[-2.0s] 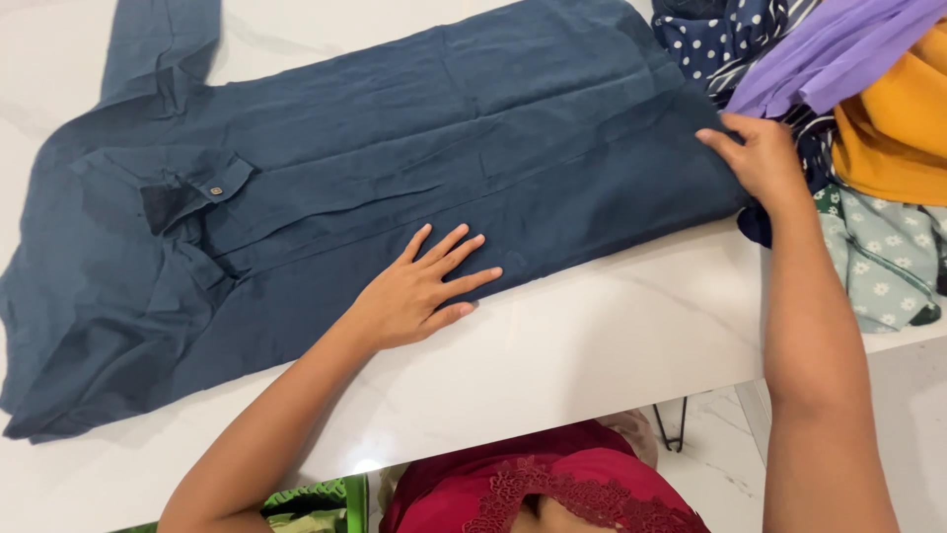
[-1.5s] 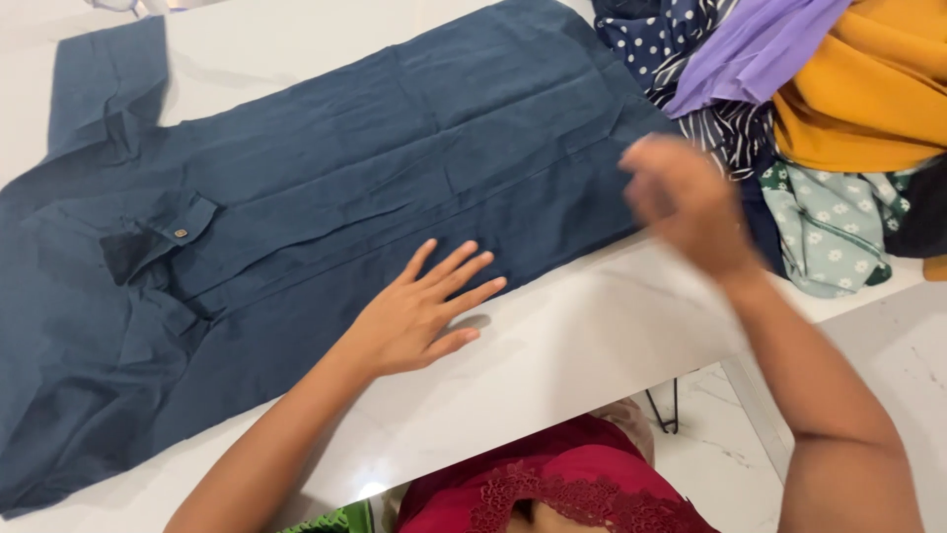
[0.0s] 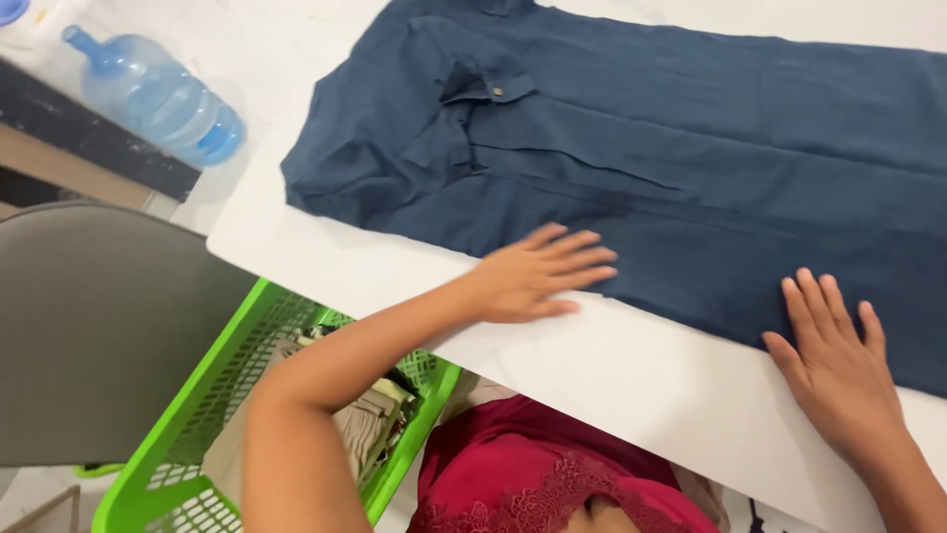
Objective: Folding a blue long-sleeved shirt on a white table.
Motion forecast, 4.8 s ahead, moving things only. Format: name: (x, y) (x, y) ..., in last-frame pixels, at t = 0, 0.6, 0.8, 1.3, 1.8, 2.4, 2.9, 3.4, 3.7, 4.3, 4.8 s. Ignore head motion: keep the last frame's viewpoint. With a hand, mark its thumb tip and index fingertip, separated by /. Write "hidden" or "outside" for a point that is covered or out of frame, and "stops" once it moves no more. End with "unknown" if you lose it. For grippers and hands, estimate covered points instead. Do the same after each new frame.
blue long-sleeved shirt: (651, 155) (651, 155) (656, 152) (655, 190) (618, 195) (613, 193) (630, 190) (616, 188) (622, 181) (631, 182) (623, 180)
left hand: (575, 310)/(611, 271) (304, 193)/(290, 163) (319, 193)/(316, 186) (277, 240)/(279, 232) (536, 285)/(553, 276) (657, 298)/(681, 267) (706, 375)/(739, 375) (701, 374)/(738, 372) (700, 335)/(747, 306) (703, 366)/(746, 351) (693, 370)/(732, 357)
right hand: (771, 337)/(789, 284) (777, 335)/(794, 279) (777, 336)/(793, 281) (787, 388)/(804, 331) (631, 339)/(618, 300) (914, 335)/(943, 295) (745, 373)/(761, 318) outside outside (923, 305)/outside (748, 333)/(757, 282)

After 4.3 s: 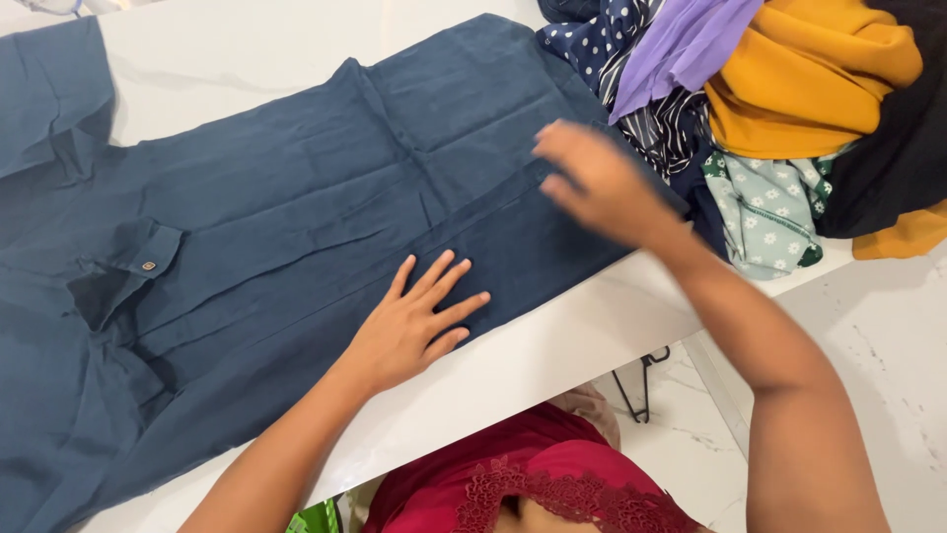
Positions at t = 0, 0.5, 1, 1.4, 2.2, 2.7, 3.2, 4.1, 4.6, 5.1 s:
blue long-sleeved shirt: (318, 230) (316, 229) (324, 226) (327, 227) (327, 227) (328, 247) (337, 245) (286, 255) (304, 248) (303, 250)
left hand: (467, 335)/(485, 297) (466, 341)/(486, 305) (466, 341)/(487, 307) (461, 336)/(480, 302) (100, 523)/(77, 489) (46, 476)/(0, 465) (50, 492)/(5, 478) (22, 506)/(10, 486) outside/(23, 527) outside
right hand: (547, 183)/(537, 148) (479, 282)/(457, 240) (489, 260)/(477, 213) (528, 213)/(527, 170) (521, 194)/(513, 162) (89, 331)/(60, 277) (46, 162)/(29, 168) (353, 301)/(335, 302) (415, 311)/(376, 313) (427, 324)/(392, 324)

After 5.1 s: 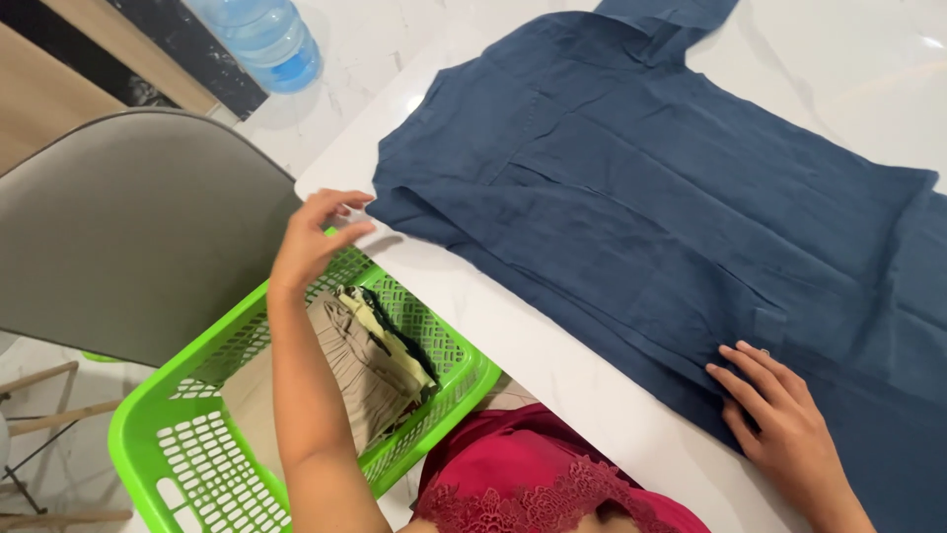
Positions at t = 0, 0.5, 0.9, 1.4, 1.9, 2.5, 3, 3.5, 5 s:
blue long-sleeved shirt: (692, 240) (694, 240) (690, 238) (683, 229) (678, 225) stops
left hand: (372, 226)/(371, 201) (364, 213)/(378, 213) (365, 207)/(371, 200) (398, 169)/(409, 162) (451, 165)/(487, 152) (611, 264)/(639, 225) (613, 262)/(639, 225) (627, 252)/(652, 225) (751, 363)/(772, 364)
right hand: (728, 398)/(711, 368) (751, 419)/(726, 394) (748, 421)/(726, 394) (798, 372)/(770, 355) (729, 391)/(722, 361) (650, 363)/(645, 314) (759, 346)/(770, 342) (809, 364)/(809, 361) (766, 389)/(757, 387)

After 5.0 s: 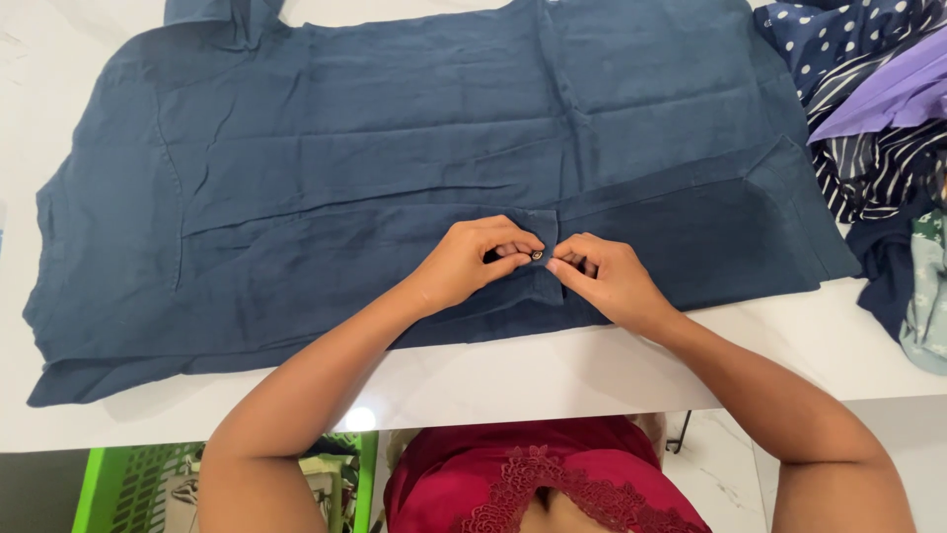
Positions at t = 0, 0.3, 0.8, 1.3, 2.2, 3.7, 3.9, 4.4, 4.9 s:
left hand: (525, 260)/(539, 249) (529, 265)/(536, 252) (531, 260)/(537, 249) (526, 261)/(534, 259) (545, 262)/(522, 278) (512, 277)/(507, 268) (502, 276)/(502, 274) stops
right hand: (555, 267)/(551, 270) (552, 277)/(549, 274) (547, 273)/(540, 265) (544, 269)/(543, 259) (551, 251)/(535, 246) (528, 276)/(525, 271) (527, 275)/(523, 270) (528, 272)/(524, 269) (524, 282)/(523, 278)

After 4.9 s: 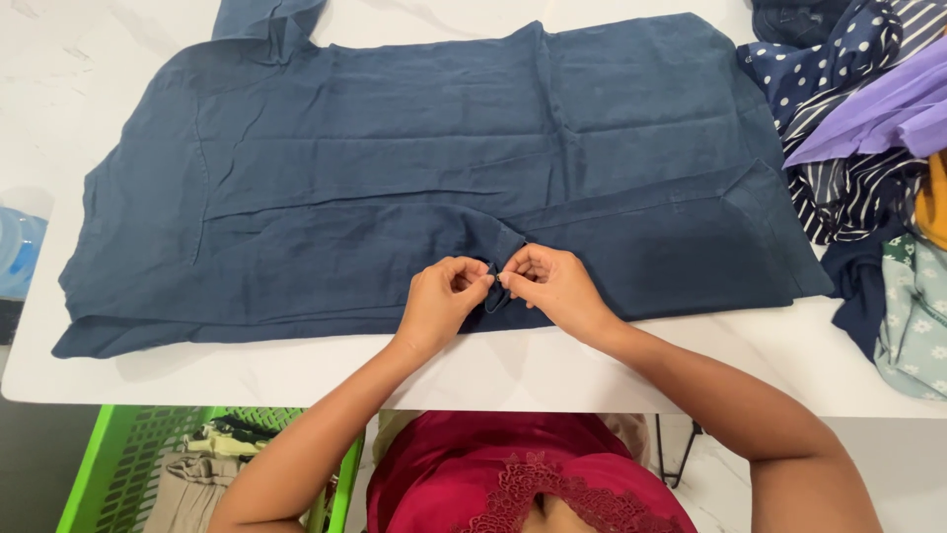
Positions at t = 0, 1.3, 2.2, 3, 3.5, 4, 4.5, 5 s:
right hand: (505, 281)/(506, 278) (504, 272)/(502, 267) (515, 264)/(509, 265) (511, 265)/(499, 264) stops

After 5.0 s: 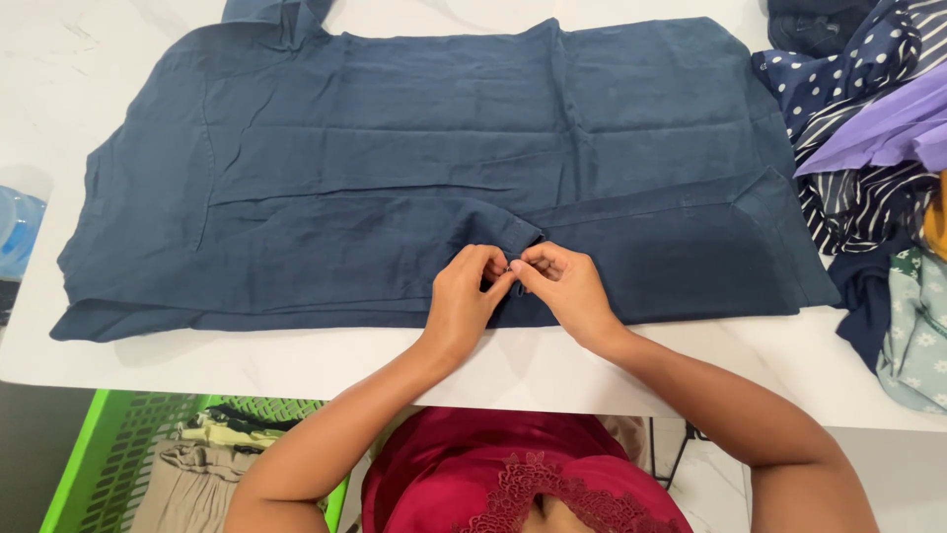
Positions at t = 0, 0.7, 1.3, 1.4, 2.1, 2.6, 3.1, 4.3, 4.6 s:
left hand: (513, 276)/(500, 270) (503, 271)/(503, 267) (497, 269)/(501, 267) (497, 265)/(501, 262) (529, 225)/(529, 218) (528, 201)/(522, 197) (507, 208)/(517, 205) (162, 370)/(157, 314) (132, 354)/(156, 304)
right hand: (515, 266)/(512, 266) (515, 268)/(519, 273) (508, 268)/(506, 266) (509, 262)/(511, 258) (545, 280)/(538, 255) (551, 280)/(544, 230) (537, 256)/(524, 236) (713, 321)/(704, 279) (767, 322)/(741, 282)

